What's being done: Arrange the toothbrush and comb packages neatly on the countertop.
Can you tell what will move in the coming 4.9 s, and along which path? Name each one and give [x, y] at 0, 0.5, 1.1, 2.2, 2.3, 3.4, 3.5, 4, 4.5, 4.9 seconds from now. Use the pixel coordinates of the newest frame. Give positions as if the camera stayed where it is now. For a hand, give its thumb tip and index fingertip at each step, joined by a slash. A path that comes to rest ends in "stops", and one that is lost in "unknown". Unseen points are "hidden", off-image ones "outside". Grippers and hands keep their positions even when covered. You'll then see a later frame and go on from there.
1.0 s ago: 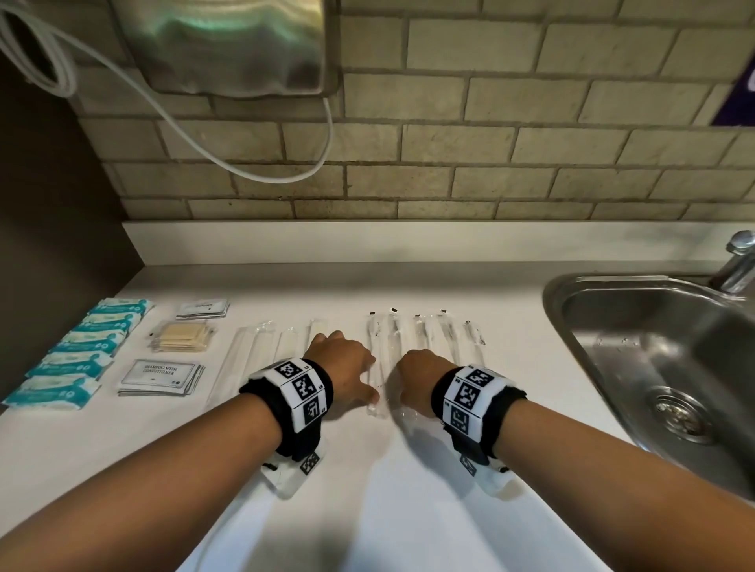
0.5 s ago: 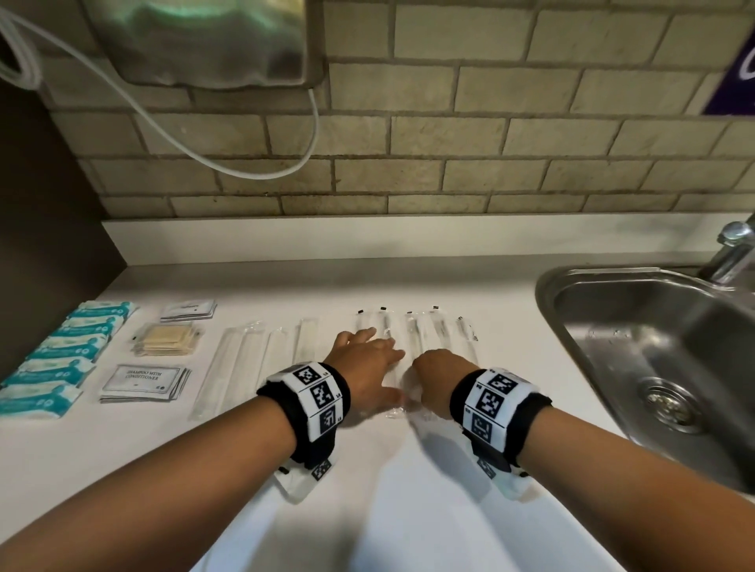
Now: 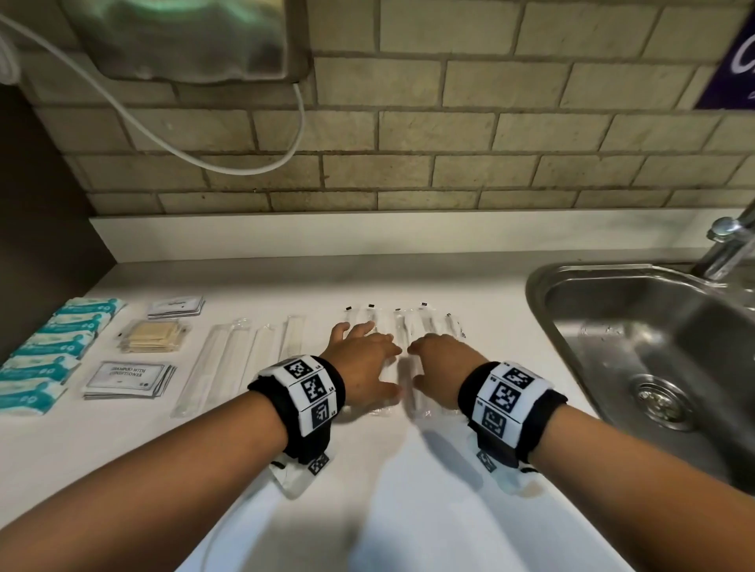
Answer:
white comb in clear wrapper: [202, 369] [202, 369] [202, 369] [202, 369] [202, 369] [196, 368] [194, 369] [183, 370] [180, 370] [179, 359]
left hand: [405, 391]/[401, 346] [459, 398]/[450, 352] [380, 346]/[378, 314] [283, 399]/[292, 373] [287, 401]/[293, 377] [192, 395]/[198, 373] [192, 397]/[194, 379] [189, 398]/[187, 381] [188, 398]/[184, 384] [239, 387]/[252, 362]
right hand: [418, 369]/[412, 350] [470, 389]/[471, 384] [399, 351]/[396, 326] [297, 393]/[297, 390] [298, 395]/[300, 391] [215, 398]/[231, 379] [214, 398]/[230, 384] [208, 395]/[230, 382] [210, 397]/[228, 389] [271, 395]/[259, 401]

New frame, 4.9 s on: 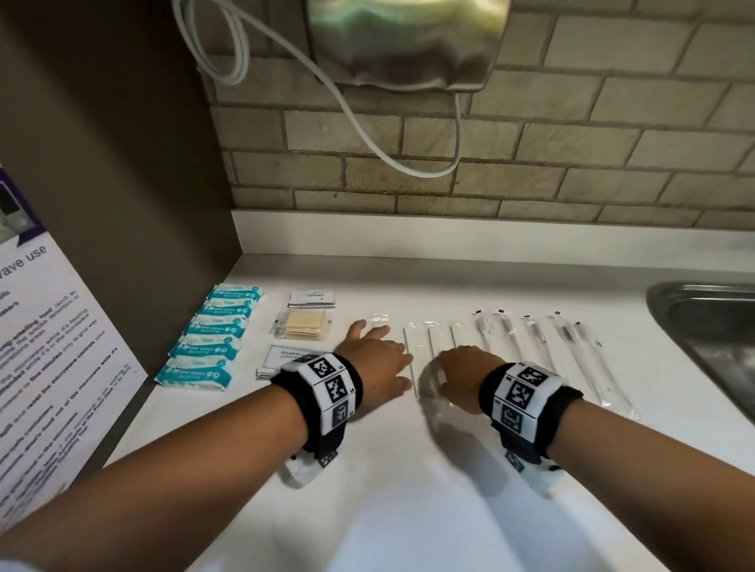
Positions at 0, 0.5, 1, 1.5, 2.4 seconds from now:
white comb in clear wrapper: [419, 357] [423, 358] [420, 357] [414, 327] [412, 331]
white comb in clear wrapper: [440, 341] [440, 341] [441, 341] [437, 355] [439, 358]
left hand: [412, 379]/[409, 357] [424, 391]/[413, 365] [418, 390]/[408, 362] [441, 379]/[432, 359] [447, 388]/[435, 367]
right hand: [440, 389]/[427, 394] [434, 398]/[439, 397] [431, 390]/[438, 380] [473, 363]/[465, 349] [465, 391]/[464, 373]

